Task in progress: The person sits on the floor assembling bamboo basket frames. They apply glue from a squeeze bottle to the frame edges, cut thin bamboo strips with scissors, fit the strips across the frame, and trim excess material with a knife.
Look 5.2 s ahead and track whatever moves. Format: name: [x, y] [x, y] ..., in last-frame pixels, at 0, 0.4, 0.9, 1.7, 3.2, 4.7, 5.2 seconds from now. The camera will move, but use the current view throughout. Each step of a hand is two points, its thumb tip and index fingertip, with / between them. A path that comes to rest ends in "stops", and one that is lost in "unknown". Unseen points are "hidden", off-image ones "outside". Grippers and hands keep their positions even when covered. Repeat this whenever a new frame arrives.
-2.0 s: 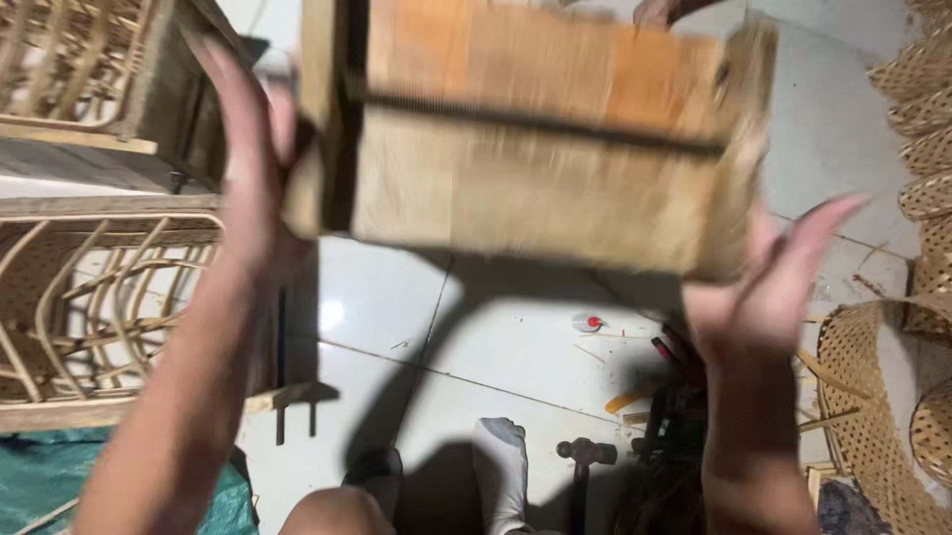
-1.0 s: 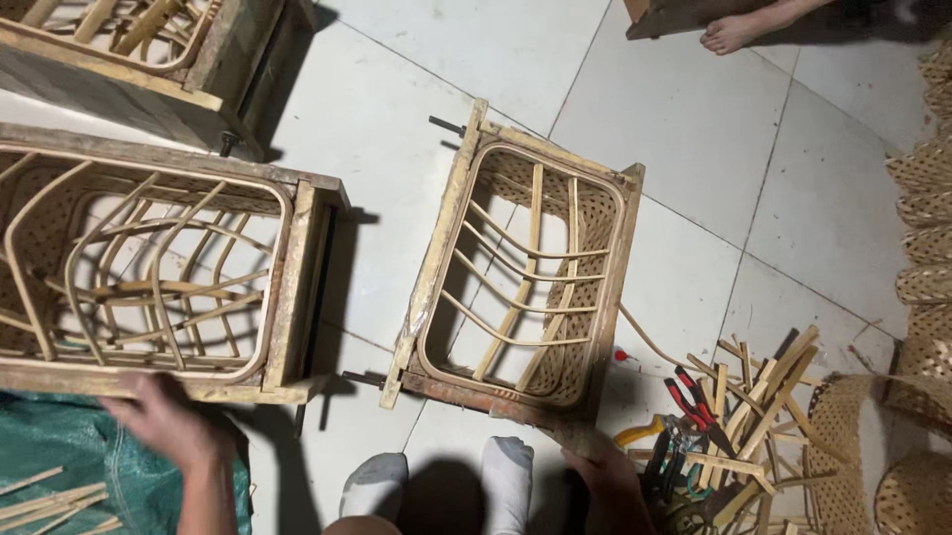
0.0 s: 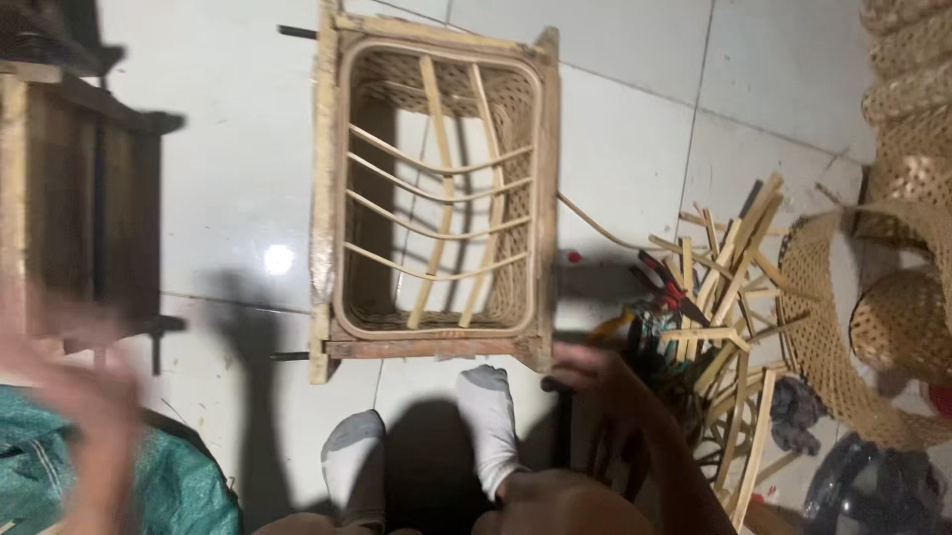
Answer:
wooden mold with woven bamboo basket: [437, 190] [416, 187] [412, 238] [434, 262] [427, 259] stops
small glue bottle with red cap: [570, 260] [570, 260] [587, 251] [443, 109] [448, 104] [529, 111] [513, 108]
left hand: [117, 303]/[37, 282] [387, 363]/[400, 324] [383, 401]/[384, 364] [340, 155]/[293, 120] [338, 159]/[296, 122] [337, 158]/[290, 114] [337, 161]/[279, 116]
right hand: [565, 363]/[561, 344] [551, 260]/[583, 234] [574, 274]/[586, 252] [445, 128]/[445, 83] [468, 121]/[464, 91] [532, 129]/[537, 96] [528, 129]/[524, 88]

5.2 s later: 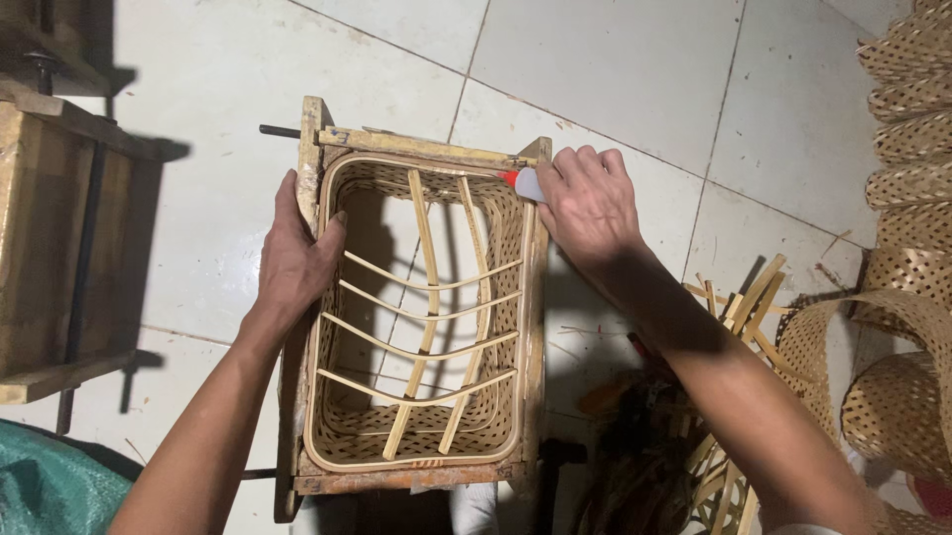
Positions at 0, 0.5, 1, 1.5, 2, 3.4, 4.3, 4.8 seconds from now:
wooden mold with woven bamboo basket: [419, 308] [416, 308] [400, 305] [391, 305] [394, 303] [340, 287] [349, 256] [326, 249]
small glue bottle with red cap: [528, 184] [567, 197] [546, 337] [538, 295] [540, 341] [620, 276] stops
left hand: [343, 218]/[289, 167] [338, 224]/[280, 174] [327, 218]/[287, 181] [301, 400]/[277, 361] [303, 397]/[280, 358] [300, 400]/[261, 348] outside/[490, 511] [476, 520]/[490, 478]
right hand: [541, 205]/[541, 167] [582, 211]/[589, 195] [560, 342]/[536, 343] [548, 292]/[526, 303] [550, 341]/[525, 340] [637, 337]/[660, 316] outside outside

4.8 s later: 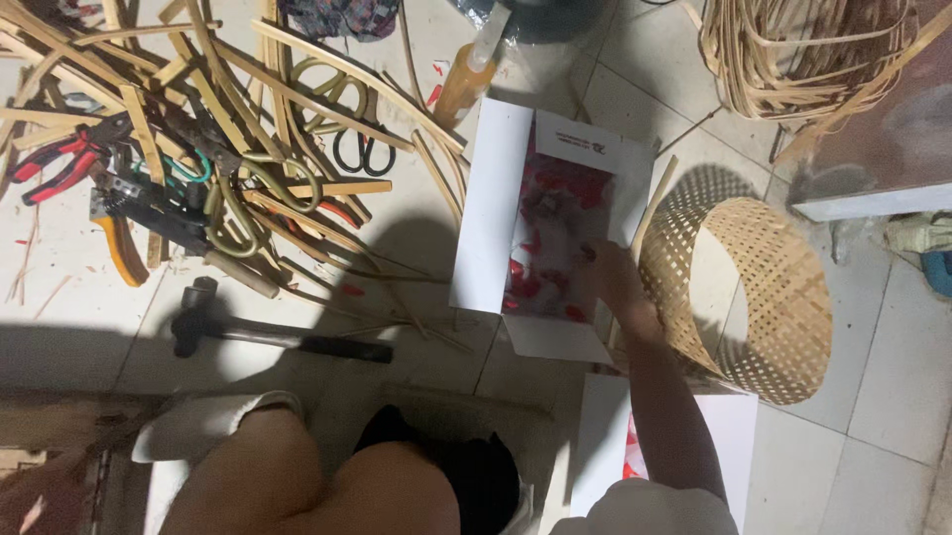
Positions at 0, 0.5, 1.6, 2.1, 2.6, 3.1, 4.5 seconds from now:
small glue bottle with red cap: hidden hidden [298, 303] outside outside [69, 296] [32, 314]
large scissors with olive-gold handles: [238, 181] [238, 181] [238, 181] [238, 181] [251, 157] [231, 179] [282, 190]
left hand: [162, 420]/[138, 391] [190, 382]/[171, 363] [338, 321]/[313, 301] outside [6, 307]/outside [94, 261]/[87, 247] [49, 290]/[38, 290]
right hand: [578, 254]/[584, 239] [530, 175]/[523, 176] [455, 267]/[456, 248] [379, 240]/[378, 218] [265, 175]/[278, 171] [290, 205]/[274, 164] [296, 221]/[327, 197]

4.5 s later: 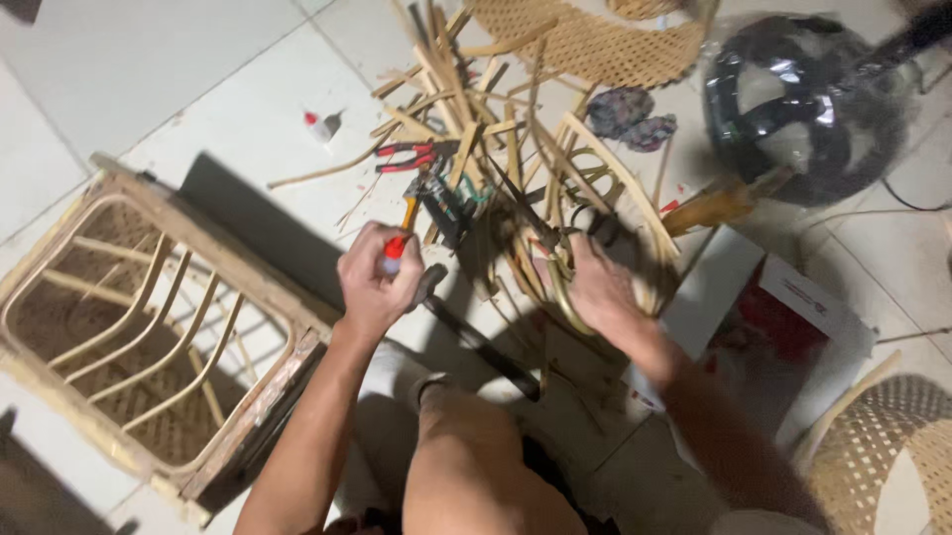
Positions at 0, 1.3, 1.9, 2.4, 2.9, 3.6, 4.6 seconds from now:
small glue bottle with red cap: [391, 256] [425, 304] [403, 286] [375, 253] [362, 275] [360, 272] [380, 279]
large scissors with olive-gold handles: [547, 241] [574, 256] stops
left hand: [407, 245]/[403, 242] [452, 289]/[449, 284] [426, 265]/[425, 256] [394, 235]/[372, 218] [384, 254]/[378, 237] [383, 255]/[389, 248] [415, 267]/[401, 255]
right hand: [544, 267]/[567, 258] [681, 342]/[690, 339] [695, 343]/[707, 341] [768, 312]/[780, 300] [486, 231]/[478, 231] [583, 225]/[575, 232] [405, 244]/[404, 235]

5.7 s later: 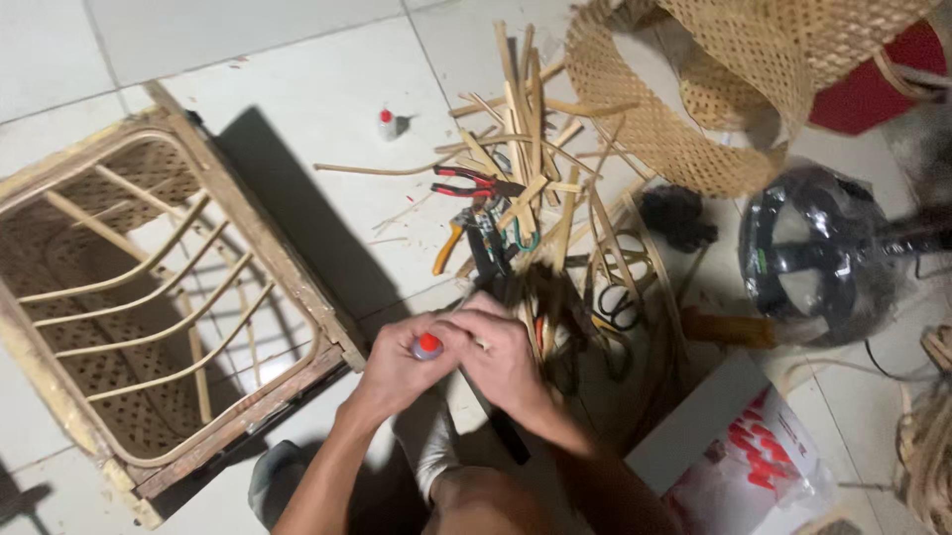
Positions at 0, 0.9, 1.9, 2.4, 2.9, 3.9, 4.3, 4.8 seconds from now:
small glue bottle with red cap: [427, 346] [376, 305] [407, 339] [404, 347] [398, 354] [395, 355] [388, 333] hidden
teal-handled scissors: [522, 232] [524, 222] [445, 318] [438, 319] [427, 316] [424, 318] [511, 300] [488, 382]
left hand: [464, 342]/[462, 332] [366, 264]/[391, 246] [393, 291]/[396, 238] [389, 293]/[386, 240] [384, 297]/[381, 247] [386, 305]/[382, 260] [368, 277]/[385, 240] [394, 258]/[427, 229]
right hand: [449, 326]/[447, 318] [521, 207]/[531, 195] [436, 343]/[460, 292] [431, 346]/[452, 295] [426, 346]/[447, 295] [421, 347]/[441, 297] [507, 304]/[523, 299] [458, 319]/[454, 266]

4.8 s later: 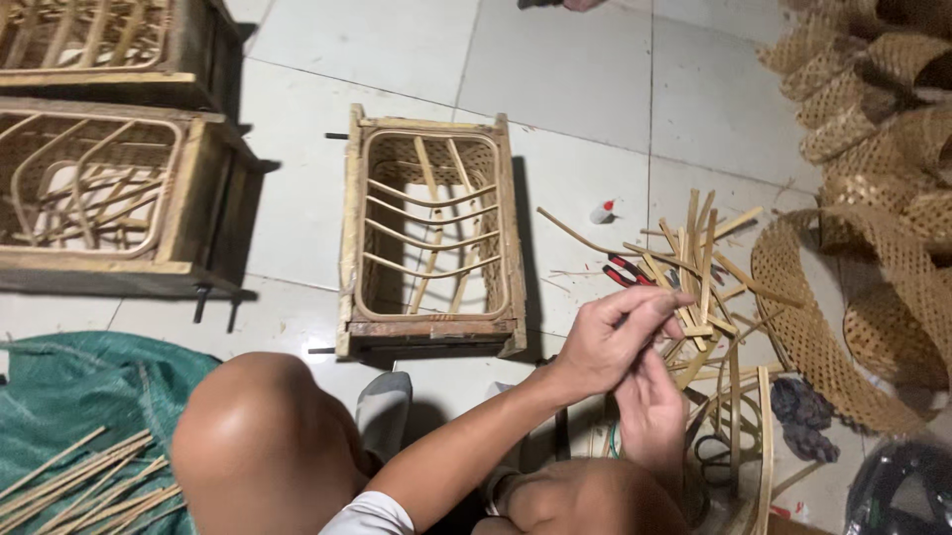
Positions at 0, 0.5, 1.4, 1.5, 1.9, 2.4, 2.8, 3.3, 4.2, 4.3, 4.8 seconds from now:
wooden mold with woven bamboo basket: [431, 230] [431, 230] [431, 239] [432, 239] [417, 250] [412, 229] [413, 231] [413, 233] [416, 244] [419, 249] [415, 262]
small glue bottle with red cap: hidden hidden [554, 341] [557, 334] [479, 167] [439, 145] [436, 141] [453, 139] [505, 152] [526, 193] [587, 331]
left hand: [655, 298]/[681, 295] [618, 285]/[642, 287] [401, 160]/[384, 144] [395, 166]/[376, 150] [367, 178]/[351, 146] [373, 180]/[321, 116] [372, 182]/[320, 116] [373, 179]/[317, 112] [372, 175]/[344, 141] [374, 175]/[345, 158] [369, 179]/[329, 174]
right hand: [622, 376]/[632, 339] [600, 347]/[612, 313] [541, 343]/[548, 333] [544, 332]/[553, 321] [482, 181]/[478, 166] [444, 154]/[446, 132] [441, 149]/[443, 127] [458, 146]/[459, 126] [506, 155]/[510, 143] [526, 208]/[531, 213] [571, 326]/[581, 334]

